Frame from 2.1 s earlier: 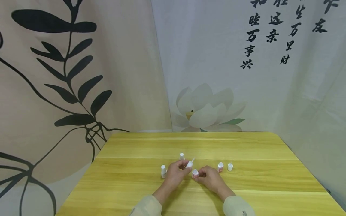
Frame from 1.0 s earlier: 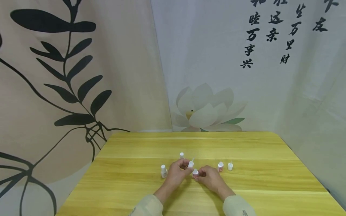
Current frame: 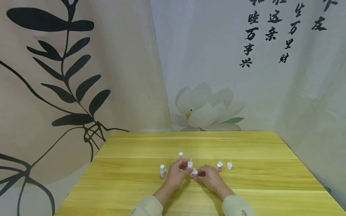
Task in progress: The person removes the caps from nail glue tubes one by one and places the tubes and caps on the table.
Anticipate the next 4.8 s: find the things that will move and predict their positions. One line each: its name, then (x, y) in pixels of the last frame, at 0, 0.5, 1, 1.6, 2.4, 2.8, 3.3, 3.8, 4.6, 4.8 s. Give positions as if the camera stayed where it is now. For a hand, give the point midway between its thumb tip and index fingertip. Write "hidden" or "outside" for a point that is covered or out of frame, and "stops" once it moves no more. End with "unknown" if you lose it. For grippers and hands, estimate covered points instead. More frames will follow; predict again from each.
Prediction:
white nail glue cap with brush: (190, 164) (190, 165) (189, 165) (188, 165) (186, 168) (185, 169) (186, 175) (189, 180) (189, 185) (189, 185)
left hand: (189, 166) (189, 167) (188, 167) (187, 167) (185, 169) (184, 171) (184, 177) (187, 182) (187, 188) (187, 188)

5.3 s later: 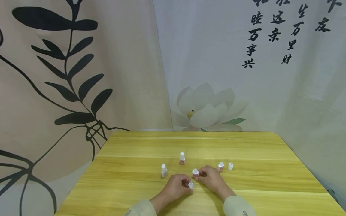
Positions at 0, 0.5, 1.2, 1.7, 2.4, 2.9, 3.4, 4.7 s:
left hand: (189, 189) (189, 189) (188, 188) (186, 187) (182, 174) (172, 156) (166, 151) (176, 158)
right hand: (192, 178) (193, 178) (192, 178) (192, 178) (193, 171) (192, 164) (189, 156) (184, 154)

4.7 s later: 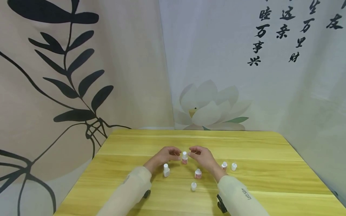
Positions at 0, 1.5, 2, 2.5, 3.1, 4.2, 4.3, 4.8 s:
left hand: (178, 155) (182, 160) stops

